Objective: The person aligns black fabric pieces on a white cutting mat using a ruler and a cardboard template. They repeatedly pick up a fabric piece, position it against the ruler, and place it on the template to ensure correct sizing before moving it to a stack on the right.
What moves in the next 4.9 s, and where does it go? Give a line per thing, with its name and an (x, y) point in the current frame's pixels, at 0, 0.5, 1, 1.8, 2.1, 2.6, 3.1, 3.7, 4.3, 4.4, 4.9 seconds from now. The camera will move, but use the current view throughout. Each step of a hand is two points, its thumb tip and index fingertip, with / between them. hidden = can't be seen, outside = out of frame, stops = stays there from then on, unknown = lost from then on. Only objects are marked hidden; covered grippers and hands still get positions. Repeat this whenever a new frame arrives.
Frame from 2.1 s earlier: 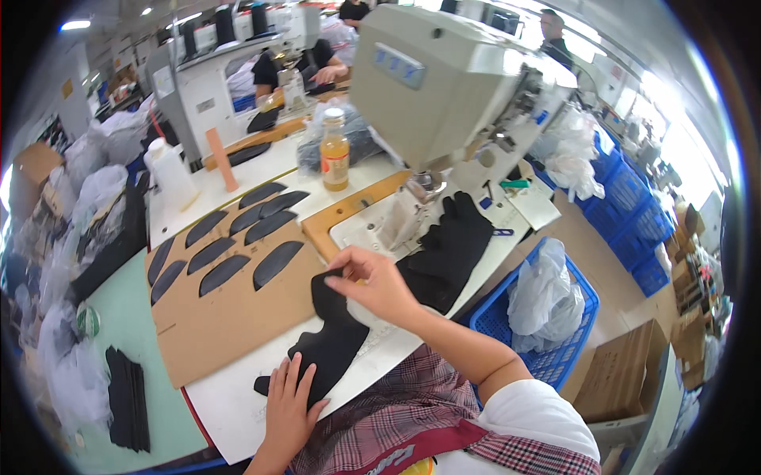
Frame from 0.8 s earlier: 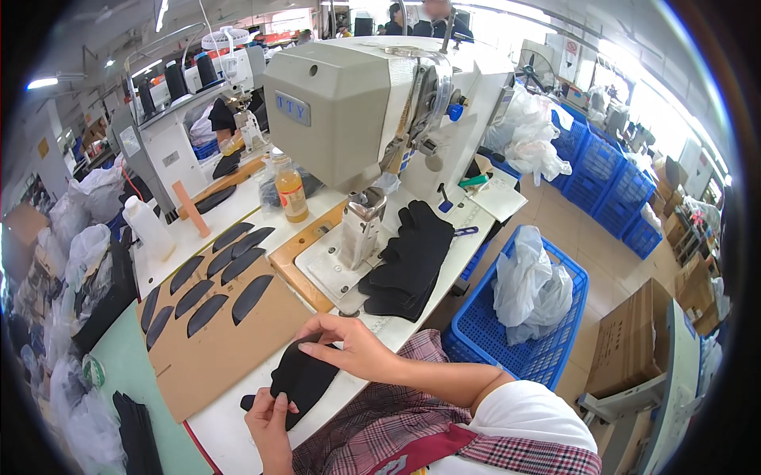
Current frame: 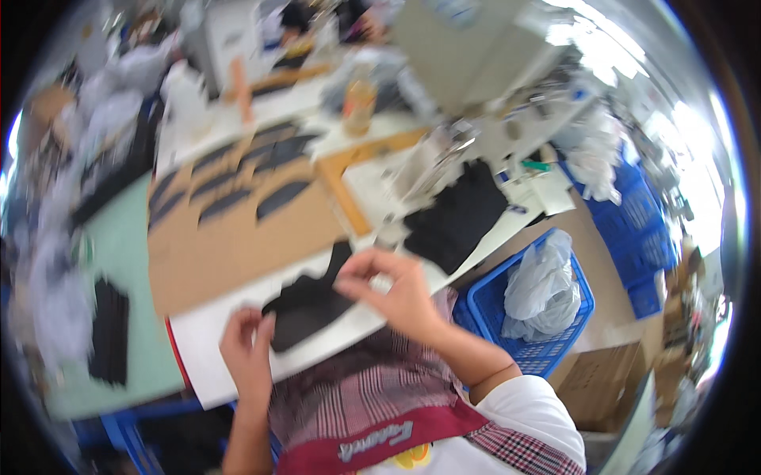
large wavy black fabric piece: (312, 297) (312, 297) (312, 297) (312, 297) (312, 297) (312, 297) (312, 297) (312, 297) (312, 297) (312, 297) (325, 331)
small half-moon black patch: (309, 318) (322, 323) (324, 317) (321, 317) (320, 316) (320, 316) (320, 320) (320, 315) (320, 315) (320, 315) (323, 343)
left hand: (271, 317)/(264, 316) (287, 352)/(276, 352) (291, 336)/(282, 331) (292, 338)/(280, 327) (292, 339)/(280, 328) (293, 338)/(281, 328) (298, 340)/(279, 316) (344, 369)/(300, 320) (337, 372)/(300, 325) (334, 373)/(303, 330) (258, 362)/(267, 331)
right hand: (344, 287)/(345, 273) (366, 294)/(366, 285) (359, 293)/(357, 277) (357, 294)/(358, 280) (357, 296)/(357, 282) (358, 296)/(357, 282) (357, 301)/(361, 288) (341, 321)/(340, 292) (340, 358)/(334, 306) (362, 335)/(364, 288) (461, 240)/(471, 222)

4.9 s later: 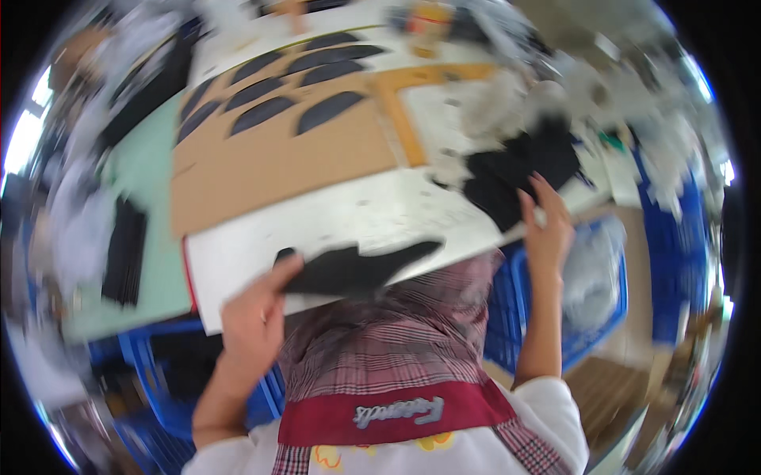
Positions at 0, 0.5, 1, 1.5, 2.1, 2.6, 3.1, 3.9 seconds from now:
large wavy black fabric piece: (351, 268) (130, 228) (126, 245) stops
large wavy black fabric piece: (517, 176) (532, 180) (369, 235) (342, 221) stops
small half-moon black patch: (329, 110) (329, 110) (329, 110) (346, 106) (310, 130) (349, 188) (355, 231) (348, 239)
left hand: (270, 293)/(285, 259) (122, 242)/(111, 231) (150, 236)/(126, 226) (337, 285)/(326, 253) (283, 214)/(288, 188) (322, 235)/(327, 233) (317, 242)/(315, 243) (308, 255)/(301, 240)
right hand: (521, 198)/(536, 180) (545, 196)/(546, 178) (322, 283)/(325, 238) (330, 146)/(331, 141) (342, 100)/(340, 89) (402, 161)/(394, 150) (400, 202)/(401, 192) (397, 223)/(398, 214)

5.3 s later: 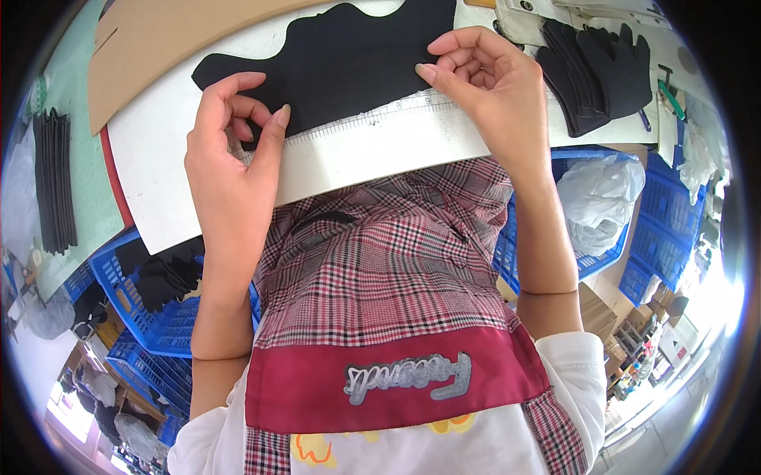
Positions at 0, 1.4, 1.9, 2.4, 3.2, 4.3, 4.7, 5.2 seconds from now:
large wavy black fabric piece: (339, 57) (339, 57) (297, 143) (53, 168) (54, 180) stops
large wavy black fabric piece: (597, 74) (597, 74) (597, 74) (351, 86) (289, 75) stops
small half-moon black patch: (352, 88) (359, 91) (299, 152) hidden hidden hidden hidden hidden
small half-moon black patch: hidden hidden hidden hidden hidden hidden outside (330, 56)
left hand: (282, 115)/(265, 84) (356, 200)/(298, 98) (227, 193)/(232, 131) (53, 190)/(41, 178) outside unknown
right hand: (425, 72)/(431, 50) (489, 127)/(524, 74) (618, 98)/(626, 80) (315, 183)/(291, 130) unknown

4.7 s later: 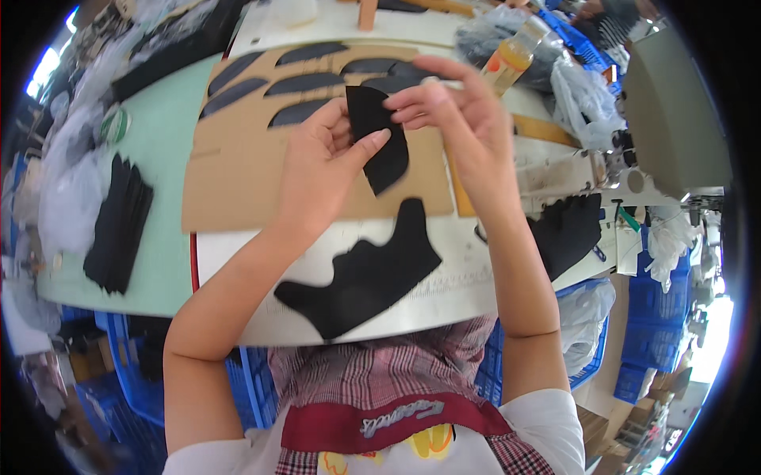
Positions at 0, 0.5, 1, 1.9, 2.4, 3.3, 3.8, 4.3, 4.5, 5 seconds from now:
small half-moon black patch: (378, 137) (377, 253) (460, 308) (428, 285) (367, 286) (358, 282) (360, 281) (360, 282) (376, 278) (379, 273)
left hand: (385, 131)/(379, 102) (357, 300)/(338, 257) (367, 284)/(391, 243) (371, 293)/(370, 287) (315, 305)/(308, 296) (314, 299)/(306, 270) (314, 298)/(307, 270) (312, 298)/(303, 268) (358, 305)/(347, 259) (354, 351)/(323, 281)
right hand: (416, 89)/(413, 67) (404, 271)/(408, 257) (469, 318)/(479, 289) (470, 292)/(477, 264) (421, 274)/(424, 268) (409, 274)/(414, 258) (407, 274)/(414, 260) (406, 275)/(414, 267) (407, 274)/(413, 268) (334, 345)/(341, 289)

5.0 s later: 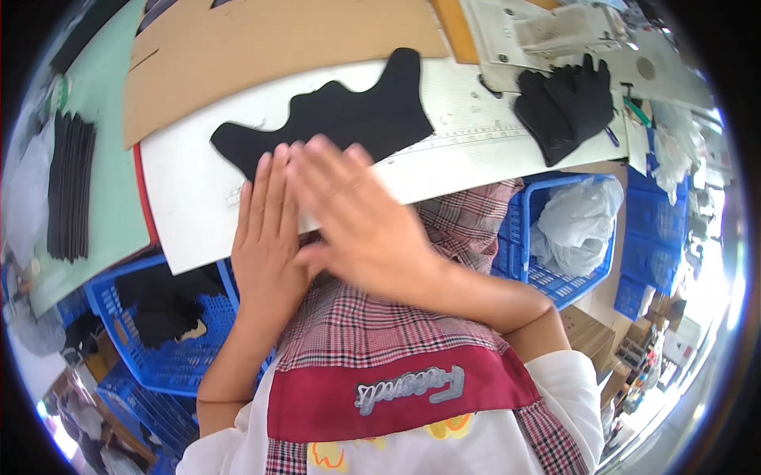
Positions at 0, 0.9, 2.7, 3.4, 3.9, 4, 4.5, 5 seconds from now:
large wavy black fabric piece: (333, 119) (296, 145) (69, 189) stops
small half-moon black patch: (363, 135) (297, 147) hidden hidden hidden hidden hidden hidden
left hand: (346, 246)/(293, 160) (195, 205)/(209, 154) outside outside outside outside outside outside
right hand: (319, 241)/(316, 162) (581, 126)/(585, 107) outside outside outside outside outside outside

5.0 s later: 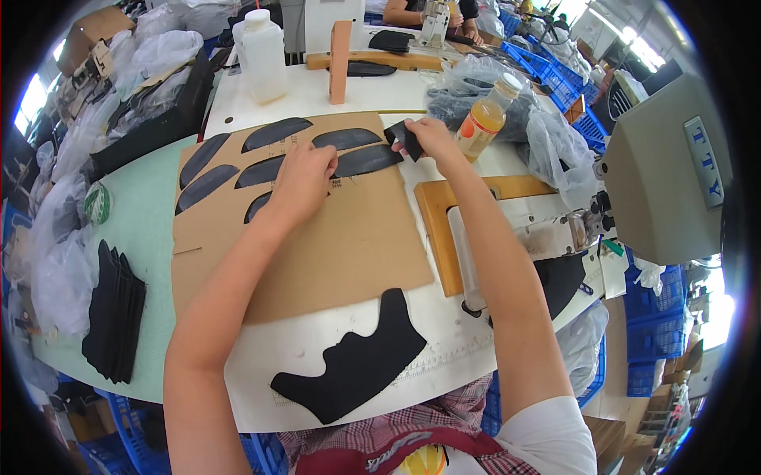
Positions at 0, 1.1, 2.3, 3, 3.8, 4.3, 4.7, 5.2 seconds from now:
small half-moon black patch: (404, 139) (368, 203) (364, 384) (379, 378) (364, 363) stops
left hand: (325, 170)/(328, 168) (347, 206)/(360, 178) (325, 401)/(319, 395) (330, 395)/(321, 393) (326, 385)/(308, 365) stops
right hand: (405, 120)/(400, 133) (357, 166)/(351, 176) (406, 357)/(407, 343) (432, 355)/(435, 343) (409, 343)/(410, 325) stops

